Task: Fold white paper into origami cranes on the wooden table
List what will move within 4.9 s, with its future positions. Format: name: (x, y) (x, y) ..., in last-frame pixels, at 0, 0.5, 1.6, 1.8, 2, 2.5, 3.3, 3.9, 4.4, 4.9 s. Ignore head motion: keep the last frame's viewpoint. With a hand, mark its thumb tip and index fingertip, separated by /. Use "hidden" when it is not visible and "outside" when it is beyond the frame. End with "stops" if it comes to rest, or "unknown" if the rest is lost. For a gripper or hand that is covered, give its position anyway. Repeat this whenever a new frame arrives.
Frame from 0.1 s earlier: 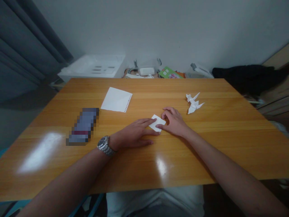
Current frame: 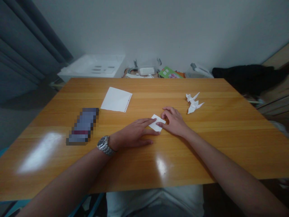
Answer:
left hand: (152, 143)/(160, 134) (152, 142)/(160, 135) (154, 139)/(160, 128) (149, 128)/(153, 122) (150, 129)/(153, 123) (149, 128)/(151, 125) (151, 126)/(150, 125) (152, 129)/(154, 125) (152, 129)/(154, 127) (152, 136)/(161, 130)
right hand: (157, 123)/(163, 119) (160, 118)/(163, 118) (160, 121)/(158, 118) (159, 122)/(158, 119) (159, 123)/(158, 119) (160, 123)/(157, 120) (156, 130)/(153, 123) (156, 130)/(153, 123) (158, 127)/(156, 124) (161, 125)/(156, 123)

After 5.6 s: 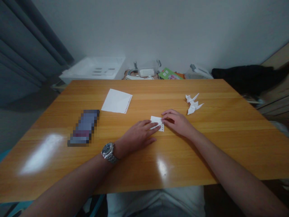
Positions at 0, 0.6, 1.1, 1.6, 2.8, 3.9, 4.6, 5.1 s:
right hand: (164, 120)/(161, 121) (165, 123)/(160, 121) (164, 125)/(160, 124) (163, 126)/(162, 128) (160, 124)/(160, 124) (161, 123)/(159, 121) (164, 127)/(157, 121) (164, 128)/(156, 121)

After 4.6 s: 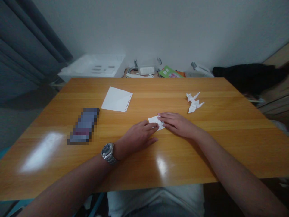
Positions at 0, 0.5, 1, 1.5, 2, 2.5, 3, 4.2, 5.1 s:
left hand: (157, 140)/(159, 129) (156, 139)/(159, 128) (156, 138)/(159, 128) (157, 138)/(161, 127) (158, 140)/(161, 127) (159, 141)/(161, 128) (159, 140)/(161, 128) (153, 133)/(157, 125) (156, 136)/(159, 125)
right hand: (164, 125)/(157, 120) (164, 126)/(157, 119) (164, 128)/(156, 120) (164, 128)/(156, 119) (166, 124)/(159, 118) (166, 128)/(159, 120) (166, 126)/(159, 118) (164, 128)/(157, 118) (163, 133)/(156, 120)

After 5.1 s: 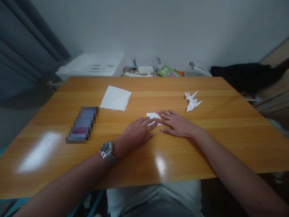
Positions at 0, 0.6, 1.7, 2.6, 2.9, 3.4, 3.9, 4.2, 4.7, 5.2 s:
left hand: (155, 134)/(158, 124) (156, 136)/(158, 124) (155, 135)/(158, 122) (155, 135)/(156, 122) (155, 136)/(156, 123) (155, 135)/(156, 122) (155, 135)/(156, 122) (155, 135)/(156, 122) (155, 136)/(156, 122) (154, 129)/(156, 121)
right hand: (162, 132)/(155, 118) (162, 126)/(157, 112) (161, 124)/(156, 111) (157, 129)/(153, 114) (157, 128)/(153, 114) (159, 123)/(156, 111) (159, 123)/(157, 110) (158, 124)/(154, 111) (158, 125)/(154, 112) (159, 124)/(156, 111)

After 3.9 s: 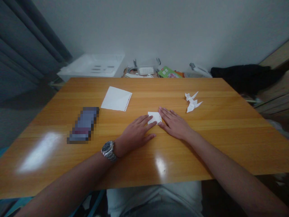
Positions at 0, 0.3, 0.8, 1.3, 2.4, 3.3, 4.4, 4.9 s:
left hand: (155, 135)/(156, 123) (155, 136)/(156, 123) (155, 137)/(156, 123) (154, 129)/(156, 122) (151, 123)/(153, 115) (155, 133)/(159, 123) (153, 130)/(156, 121) (153, 132)/(157, 123)
right hand: (159, 124)/(158, 110) (158, 125)/(155, 112) (158, 126)/(154, 113) (159, 125)/(156, 112) (162, 118)/(158, 119) (163, 117)/(160, 116) (161, 121)/(157, 120) (163, 121)/(160, 122)

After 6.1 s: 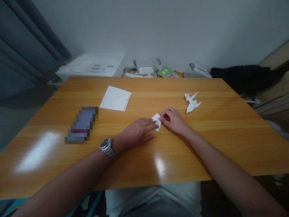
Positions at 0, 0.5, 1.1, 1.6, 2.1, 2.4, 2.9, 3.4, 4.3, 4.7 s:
right hand: (160, 118)/(162, 118) (160, 118)/(162, 118) (160, 118)/(162, 118) (160, 118)/(162, 118) (160, 117)/(162, 118) (160, 117)/(162, 118) (160, 117)/(162, 118) (160, 117)/(162, 118) (159, 123)/(161, 115) (162, 117)/(162, 111)

